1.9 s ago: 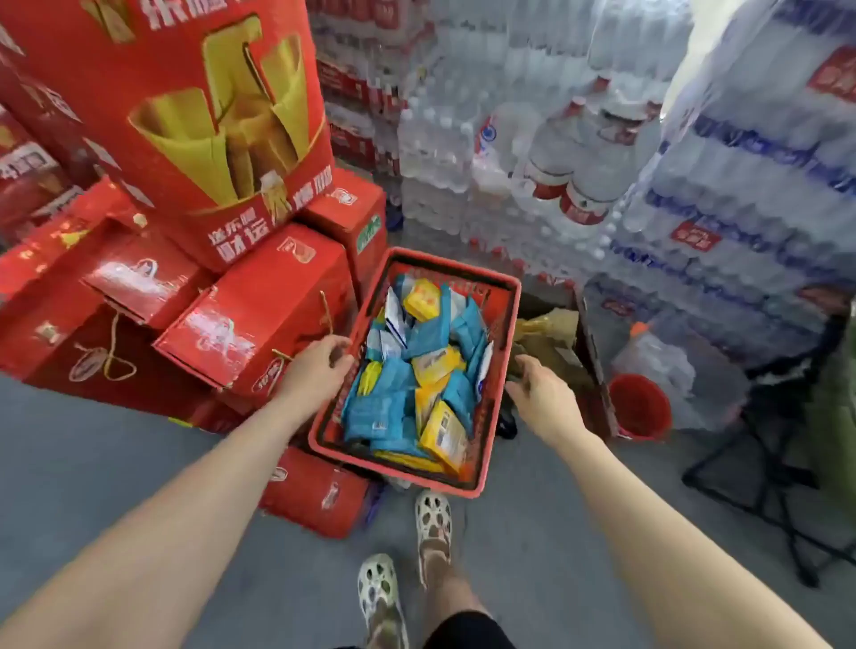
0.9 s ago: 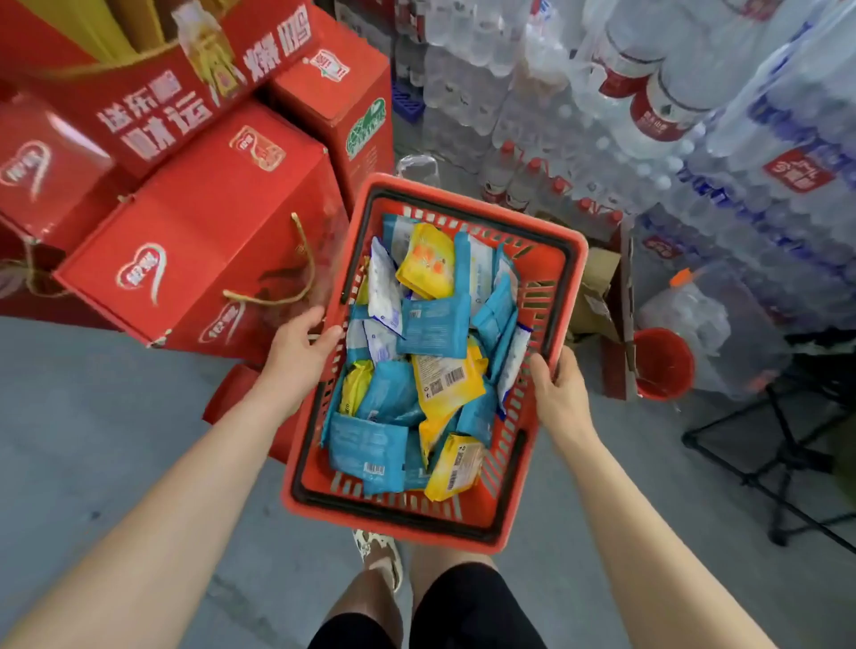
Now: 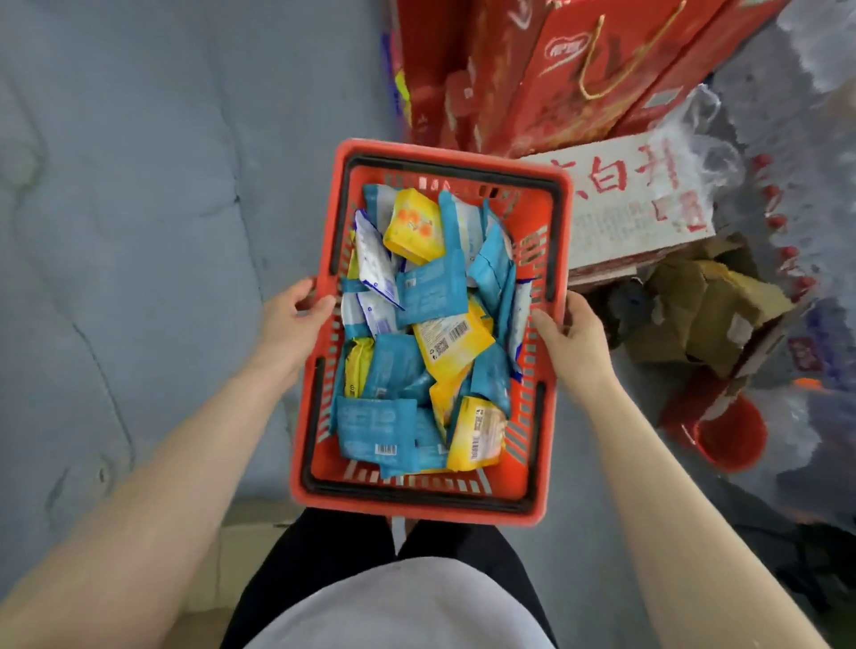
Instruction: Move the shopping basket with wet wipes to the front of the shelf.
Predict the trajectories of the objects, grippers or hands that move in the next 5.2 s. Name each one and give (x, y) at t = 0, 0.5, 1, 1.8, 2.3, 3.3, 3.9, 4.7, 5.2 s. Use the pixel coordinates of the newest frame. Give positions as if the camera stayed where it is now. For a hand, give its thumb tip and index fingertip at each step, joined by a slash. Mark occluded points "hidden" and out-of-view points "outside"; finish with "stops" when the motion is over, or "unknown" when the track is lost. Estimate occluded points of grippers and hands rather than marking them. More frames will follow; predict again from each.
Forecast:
red shopping basket: (432, 331) (176, 313) outside outside outside outside outside outside outside
left hand: (329, 299)/(335, 289) (38, 331)/(37, 307) outside outside outside outside outside outside outside
right hand: (535, 312)/(543, 304) (255, 227)/(262, 217) outside outside outside outside outside outside outside

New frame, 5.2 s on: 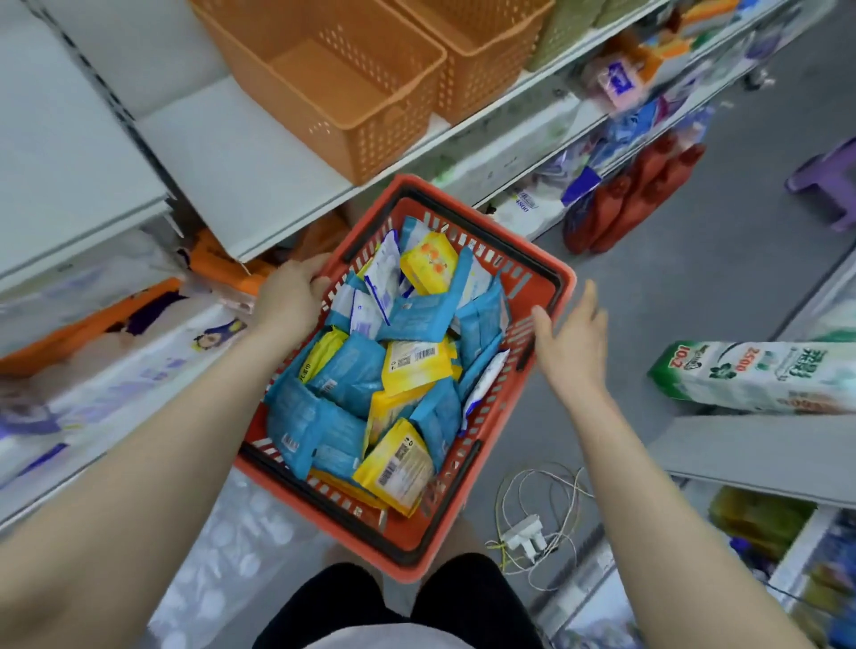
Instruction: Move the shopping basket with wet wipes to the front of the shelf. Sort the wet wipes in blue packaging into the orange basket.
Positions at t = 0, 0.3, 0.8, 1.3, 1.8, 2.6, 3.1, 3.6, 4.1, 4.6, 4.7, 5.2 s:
red shopping basket: (399, 375) (398, 374) (403, 362) (388, 353) (370, 363) stops
blue wet wipes pack: hidden (482, 333) (482, 333) (482, 333) (482, 333) (482, 333) (482, 333) (472, 338) (454, 289) (379, 172) (374, 214) (374, 246)
blue wet wipes pack: hidden hidden hidden hidden hidden (497, 295) (497, 295) (496, 308) (495, 320) (377, 248) (368, 284) (380, 277)
blue wet wipes pack: hidden (350, 360) (350, 360) (350, 360) (350, 360) (343, 294) (393, 335) (425, 361) (408, 364) (436, 312) (445, 315) (415, 310)
blue wet wipes pack: (423, 313) (423, 313) (423, 313) (423, 313) (414, 321) (438, 251) (405, 277) (362, 331) (334, 338) (369, 312) (363, 306) (333, 274)
left hand: (324, 274)/(334, 254) (276, 389)/(257, 341) (268, 460)/(195, 433) (231, 408)/(173, 375) (437, 344)/(400, 334) (325, 285)/(298, 303) (374, 308)/(367, 311) (373, 326)/(348, 316) (332, 337)/(308, 331) (333, 294)/(337, 291) (361, 267)/(345, 270) (388, 269)/(338, 256)
right hand: (539, 311)/(582, 285) (484, 226)/(486, 208) (474, 221)/(477, 213) (490, 233)/(495, 221) (448, 353)/(418, 314) (455, 207)/(436, 207) (401, 230)/(389, 238) (486, 345)/(449, 299) (472, 295)/(456, 278) (403, 205)/(389, 189) (398, 244)/(386, 224) (405, 238)/(386, 221)

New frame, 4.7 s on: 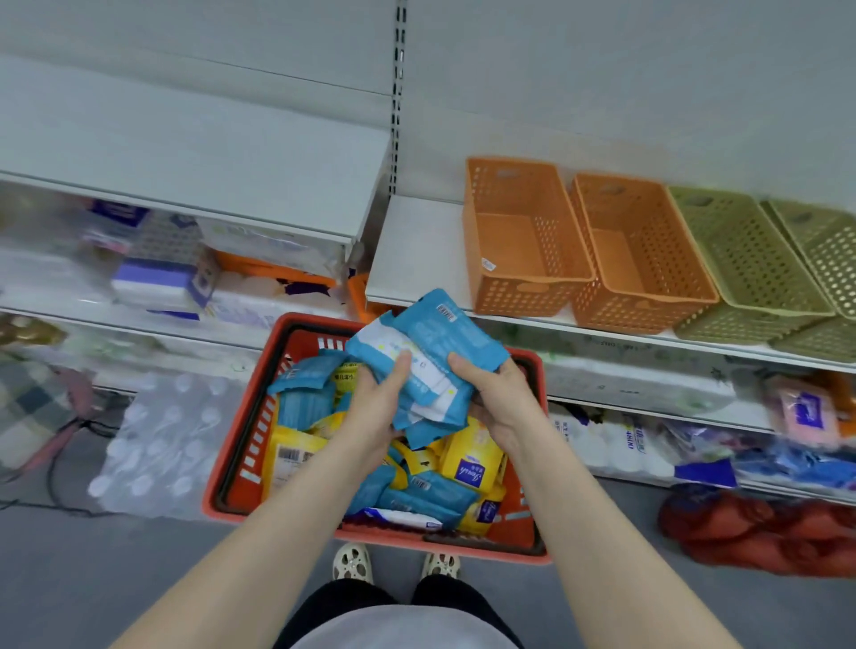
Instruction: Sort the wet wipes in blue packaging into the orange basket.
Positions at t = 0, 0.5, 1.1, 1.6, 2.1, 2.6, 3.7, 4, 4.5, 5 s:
blue wet wipes pack: (448, 331) (427, 347) (526, 308) (544, 201) (495, 239) (489, 208) (520, 177) stops
blue wet wipes pack: (401, 365) (410, 366) (443, 343) (481, 231) (481, 213) (488, 192) (545, 179) (511, 238) (493, 249) (524, 204)
blue wet wipes pack: hidden hidden (422, 281) (450, 174) (458, 162) (469, 142) (461, 138) (457, 150) (458, 157) (497, 161)
blue wet wipes pack: (428, 428) (410, 405) (389, 377) (445, 277) (449, 254) (453, 228) (464, 223) (457, 236) (460, 242) (476, 238)
blue wet wipes pack: (393, 379) (391, 345) (388, 302) (400, 219) (410, 213) (423, 198) (419, 188) (413, 199) (415, 206) (444, 200)
left hand: (410, 353)/(405, 349) (425, 369)/(407, 337) (409, 315)/(390, 288) (429, 214)/(407, 203) (439, 200)/(420, 190) (449, 184)/(434, 167) (444, 185)/(430, 168) (439, 193)/(419, 178) (439, 199)/(420, 185) (472, 196)/(450, 177)
right hand: (448, 361)/(457, 345) (450, 359)/(451, 341) (524, 302)/(516, 291) (559, 202)/(564, 167) (502, 247)/(489, 236) (485, 235)/(479, 221) (562, 174)/(562, 156) (502, 225)/(483, 222) (512, 264)/(498, 243) (488, 159)/(489, 170)

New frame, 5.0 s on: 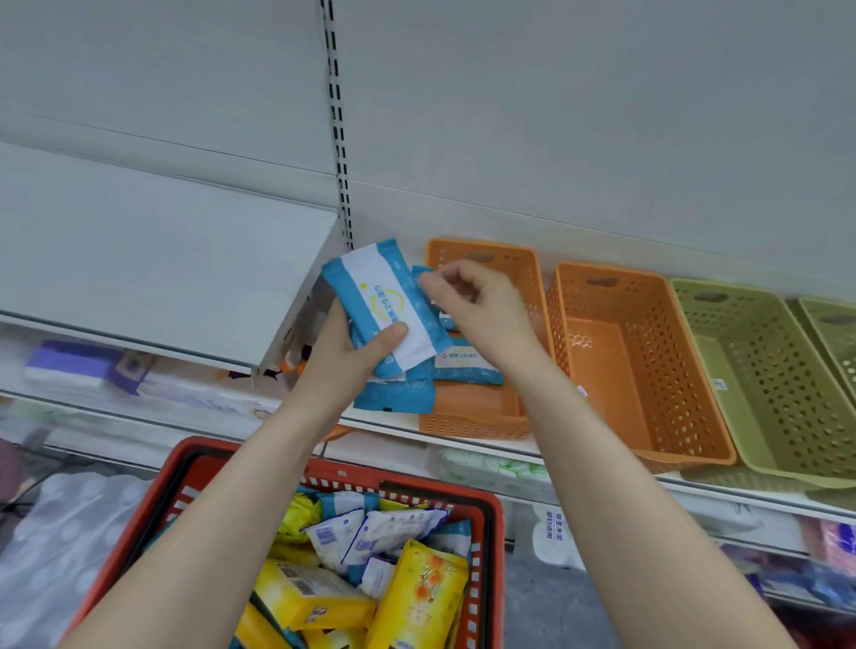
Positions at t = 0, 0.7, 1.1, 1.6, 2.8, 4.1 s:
blue wet wipes pack: (423, 297) (501, 337) (467, 392) (464, 398) (483, 399) (483, 399)
blue wet wipes pack: (397, 391) (386, 386) (385, 398) (394, 396) (486, 313) (482, 356)
blue wet wipes pack: (385, 306) (365, 317) (364, 332) (373, 334) (377, 303) (405, 302)
left hand: (401, 325)/(381, 292) (374, 324)/(354, 296) (374, 339)/(353, 310) (381, 337)/(359, 311) (367, 305)/(363, 283) (391, 303)/(394, 285)
right hand: (423, 278)/(427, 290) (518, 333)/(499, 308) (483, 391)/(471, 361) (491, 375)/(478, 371) (506, 286)/(497, 286) (465, 270)/(457, 277)

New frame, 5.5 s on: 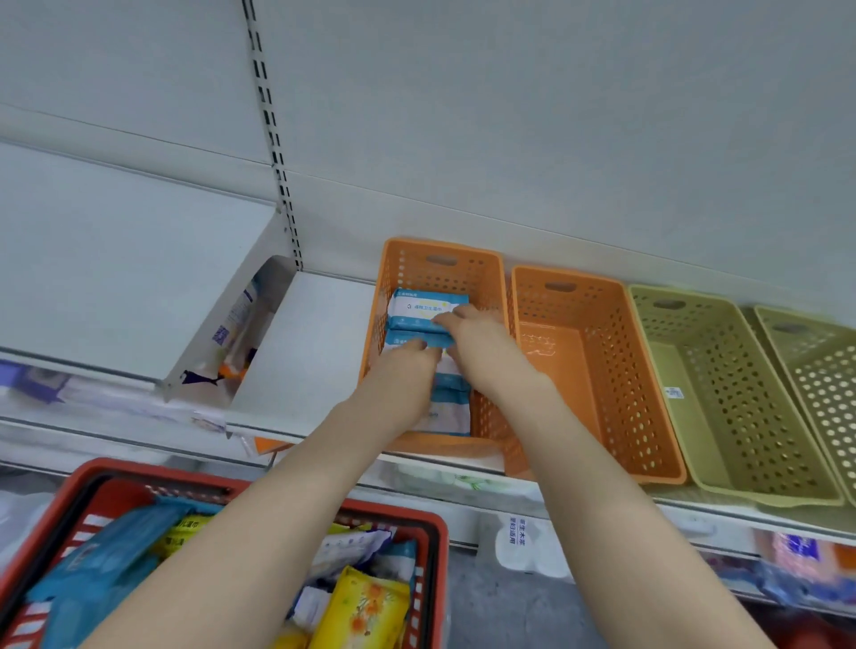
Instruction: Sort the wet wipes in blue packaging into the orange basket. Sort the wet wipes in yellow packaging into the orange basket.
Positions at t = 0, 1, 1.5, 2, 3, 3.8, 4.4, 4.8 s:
blue wet wipes pack: (114, 542) (110, 600) outside (179, 624) hidden hidden hidden hidden
yellow wet wipes pack: hidden hidden hidden hidden hidden outside (451, 582) (617, 349)
yellow wet wipes pack: (361, 613) (361, 613) (361, 613) (351, 635) outside (152, 583) (250, 502) (458, 368)
yellow wet wipes pack: hidden (181, 638) outside outside outside outside outside (494, 488)
left hand: (423, 376)/(433, 355) (94, 572)/(129, 525) outside/(176, 626) (170, 614)/(170, 582) (155, 635)/(154, 563) (133, 614)/(138, 559) (232, 523)/(245, 472) (461, 362)/(445, 357)
right hand: (463, 348)/(438, 314) (208, 635)/(232, 574) (263, 614)/(305, 571) outside/(344, 601) outside/(345, 642) outside/(332, 621) (482, 563)/(487, 532) (638, 334)/(646, 315)

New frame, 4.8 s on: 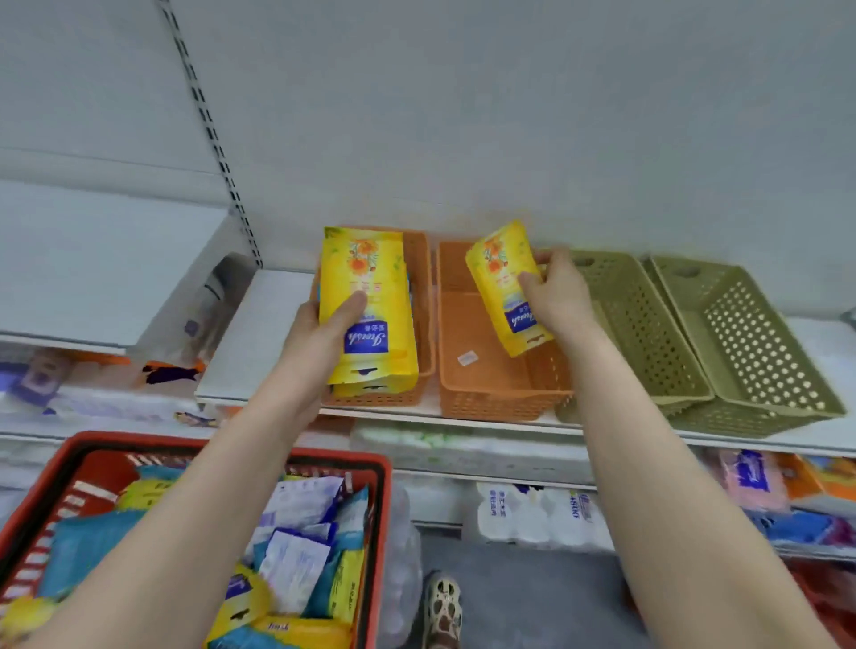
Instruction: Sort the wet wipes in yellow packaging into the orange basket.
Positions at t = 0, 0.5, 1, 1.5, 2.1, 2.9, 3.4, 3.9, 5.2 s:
blue wet wipes pack: hidden hidden hidden hidden hidden (336, 293) (349, 293) hidden (401, 319)
yellow wet wipes pack: (510, 288) (471, 314) (463, 301) (469, 297) (472, 297) stops
yellow wet wipes pack: (366, 305) (403, 279) (401, 271) (410, 270) (444, 297) (489, 345) (467, 340) (488, 325) (488, 325)
yellow wet wipes pack: (388, 381) (429, 344) (428, 332) (436, 333) (403, 322) (384, 306) (395, 304) (421, 293) (475, 374)
left hand: (362, 295)/(356, 298) (397, 275)/(384, 278) (396, 265)/(377, 271) (408, 265)/(387, 273) (409, 286)/(400, 282) (372, 295)/(353, 285) (381, 291)/(361, 282) (385, 271)/(386, 269) (390, 306)/(376, 289)
right hand: (524, 273)/(533, 260) (483, 340)/(480, 290) (490, 310)/(471, 278) (489, 307)/(467, 275) (454, 283)/(456, 281) (481, 338)/(467, 314) (495, 354)/(463, 315) (434, 287)/(439, 281) (479, 385)/(468, 333)

